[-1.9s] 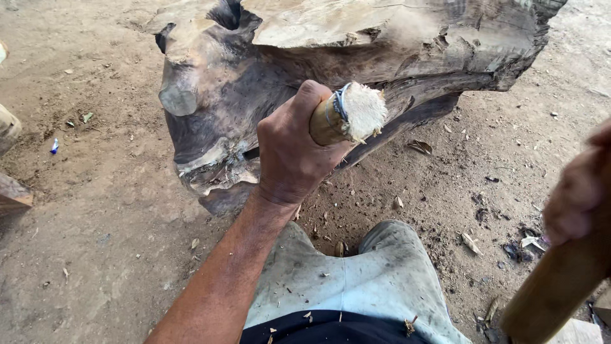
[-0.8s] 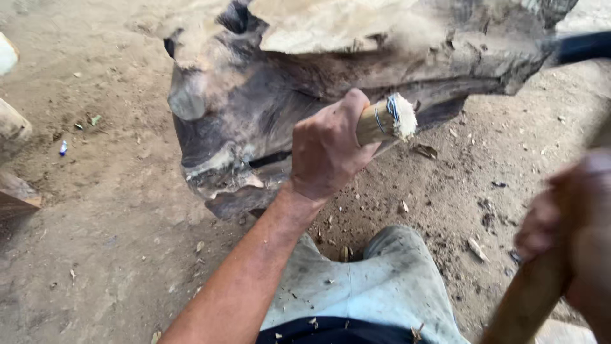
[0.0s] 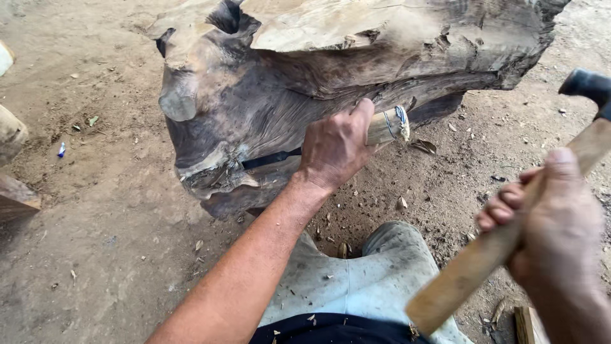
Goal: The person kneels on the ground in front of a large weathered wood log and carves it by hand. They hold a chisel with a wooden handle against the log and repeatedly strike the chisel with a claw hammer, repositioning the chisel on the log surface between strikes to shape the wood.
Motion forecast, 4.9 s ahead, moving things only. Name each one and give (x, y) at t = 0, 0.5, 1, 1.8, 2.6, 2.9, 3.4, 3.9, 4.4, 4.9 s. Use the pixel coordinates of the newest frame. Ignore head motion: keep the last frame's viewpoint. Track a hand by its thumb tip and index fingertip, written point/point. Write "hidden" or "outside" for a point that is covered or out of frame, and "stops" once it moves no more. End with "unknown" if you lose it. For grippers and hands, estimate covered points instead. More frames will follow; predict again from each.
wooden-handled chisel: (346, 139) (341, 139) (336, 140) (329, 129) (326, 118) (323, 113) (332, 127) (319, 125) (315, 101) (324, 103)
claw hammer with wooden handle: (544, 186) (486, 212) (455, 214) (589, 177) (467, 187) (522, 155) (580, 182) (593, 233) (591, 193) (555, 162)
left hand: (379, 118)/(363, 116) (365, 134)/(355, 125) (350, 130)/(348, 125) (343, 120)/(332, 106) (349, 102)/(337, 92) (343, 106)/(333, 94) (356, 114)/(342, 105) (343, 115)/(325, 102) (348, 86)/(323, 81) (353, 87)/(336, 78)
right hand: (520, 169)/(490, 182) (474, 184)/(462, 210) (473, 178)/(462, 197) (574, 170)/(536, 183) (466, 189)/(462, 212) (509, 117)/(481, 132) (591, 158)/(551, 176) (597, 155)/(559, 148) (593, 124)/(550, 125) (580, 117)/(537, 123)

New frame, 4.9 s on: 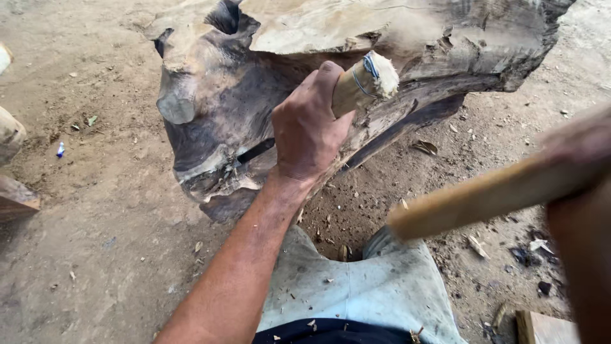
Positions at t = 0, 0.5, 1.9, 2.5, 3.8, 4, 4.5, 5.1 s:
wooden-handled chisel: (325, 105) (321, 118) (325, 129) (293, 129) (293, 180) (321, 142) (322, 121) (315, 137)
claw hammer with wooden handle: (559, 167) (458, 194) (457, 202) (500, 217) (473, 235) (478, 229) (503, 218) (512, 216)
left hand: (354, 89)/(337, 80) (348, 102)/(340, 88) (353, 113)/(346, 109) (320, 112)/(312, 107) (319, 167)/(300, 153) (348, 127)/(329, 110) (352, 120)/(336, 97) (347, 129)/(327, 111)
right hand: (584, 122)/(540, 127) (453, 162)/(443, 186) (455, 169)/(447, 187) (485, 198)/(484, 215) (455, 226)/(457, 237) (460, 223)/(462, 234) (486, 199)/(479, 211) (498, 193)/(490, 206)

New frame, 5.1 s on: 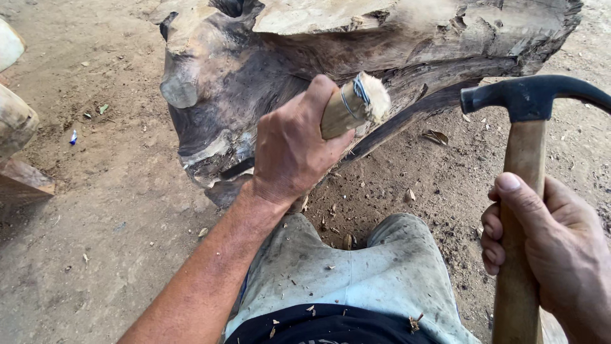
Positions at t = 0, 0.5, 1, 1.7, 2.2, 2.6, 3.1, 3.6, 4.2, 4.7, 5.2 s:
wooden-handled chisel: (319, 122) (314, 109) (325, 110) (330, 124) (319, 105) (318, 103) (320, 104) (314, 105) (315, 117) (281, 104) (275, 102)
claw hammer with wooden handle: (522, 205) (514, 202) (546, 165) (502, 183) (553, 164) (552, 170) (534, 157) (479, 166) (534, 174) (545, 169) (480, 142)
left hand: (352, 114)/(332, 95) (357, 111)/(335, 81) (359, 104)/(344, 83) (365, 110)/(348, 104) (359, 107)/(341, 79) (359, 108)/(340, 83) (357, 109)/(343, 90) (352, 104)/(337, 86) (353, 108)/(333, 93) (324, 94)/(300, 71) (314, 90)/(288, 74)
right hand: (509, 182)/(500, 195) (495, 184)/(488, 199) (592, 122)/(538, 133) (490, 167)/(481, 186) (560, 126)/(528, 149) (570, 116)/(534, 131) (553, 118)/(516, 143) (451, 147)/(455, 163) (558, 118)/(518, 136) (551, 123)/(515, 160) (451, 114)/(442, 138)

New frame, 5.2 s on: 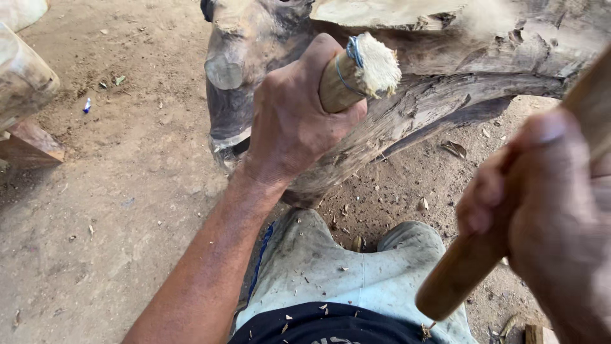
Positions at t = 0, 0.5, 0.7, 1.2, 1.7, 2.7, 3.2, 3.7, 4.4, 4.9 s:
wooden-handled chisel: (323, 96) (340, 113) (331, 115) (341, 108) (302, 90) (330, 114) (327, 131) (287, 137) (294, 100) (268, 125)
claw hammer with wooden handle: (539, 162) (538, 172) (472, 197) (563, 174) (599, 226) (545, 175) (578, 184) (591, 144) (554, 168) (452, 200)
left hand: (365, 88)/(343, 68) (392, 111)/(364, 91) (376, 100)/(358, 89) (394, 95)/(370, 72) (353, 79)/(328, 45) (372, 103)/(353, 87) (375, 121)/(349, 103) (332, 109)/(305, 98) (347, 78)/(313, 63) (313, 92)/(287, 79)
right hand: (513, 131)/(494, 154) (504, 147)/(492, 172) (452, 187)/(455, 205) (533, 170)/(523, 189) outside/(582, 159) (548, 139)/(525, 170) (550, 181)/(531, 207) (556, 158)/(527, 174) (537, 116)/(493, 169) (422, 205)/(438, 220)

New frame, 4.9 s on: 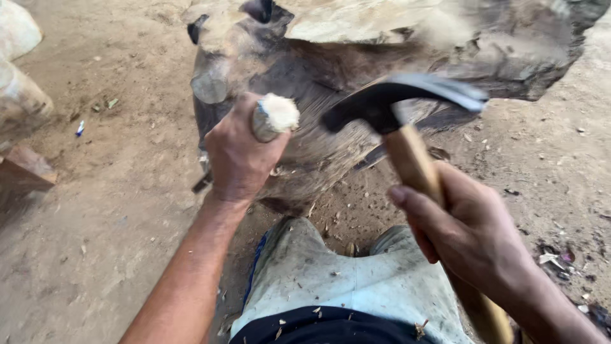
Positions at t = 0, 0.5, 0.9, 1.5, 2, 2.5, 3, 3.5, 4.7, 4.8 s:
wooden-handled chisel: (253, 134) (180, 179) (180, 187) (358, 142) (337, 113) (339, 114) (341, 112) (339, 116) (332, 99) (334, 104)
claw hammer with wooden handle: (430, 196) (487, 207) (449, 227) (511, 234) (523, 241) (574, 191) (544, 181) (498, 183) (593, 132) (521, 149)
left hand: (293, 101)/(269, 90) (203, 159)/(184, 156) (200, 168)/(189, 166) (396, 131)/(381, 120) (374, 103)/(353, 92) (379, 114)/(358, 92) (377, 92)/(357, 83) (381, 105)/(364, 85) (359, 73)/(346, 67) (366, 75)/(351, 71)
right hand: (402, 203)/(418, 216) (468, 200)/(466, 216) (425, 231)/(431, 240) (489, 224)/(484, 238) (504, 235)/(496, 246) (561, 143)/(522, 149) (521, 119)/(491, 138) (477, 132)/(459, 158) outside/(583, 51) (501, 118)/(490, 120)

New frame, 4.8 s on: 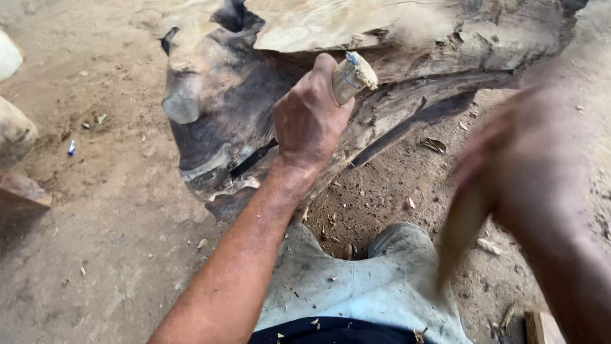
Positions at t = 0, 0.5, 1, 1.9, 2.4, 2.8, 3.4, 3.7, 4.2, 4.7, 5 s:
wooden-handled chisel: (317, 109) (321, 124) (319, 165) (309, 135) (317, 145) (320, 157) (321, 157) (317, 135) (314, 129) (314, 119) (318, 115)
claw hammer with wooden handle: (511, 143) (468, 180) (518, 186) (585, 219) (488, 171) (482, 195) (569, 193) (530, 179) (529, 179) (528, 170) (561, 169)
left hand: (346, 77)/(330, 74) (353, 107)/(344, 93) (350, 147)/(334, 146) (349, 122)/(319, 109) (359, 124)/(327, 116) (359, 136)/(334, 129) (362, 143)/(341, 128) (360, 121)/(334, 103) (356, 123)/(329, 97) (353, 116)/(331, 89) (352, 103)/(331, 84)
right hand: (488, 112)/(478, 114) (462, 153)/(458, 165) (500, 179)/(503, 194) (607, 147)/(570, 151) (480, 186)/(481, 194) (466, 182)/(464, 203) (596, 157)/(556, 168) (523, 188)/(504, 205) (520, 173)/(497, 194) (518, 152)/(486, 176) (530, 106)/(501, 126)

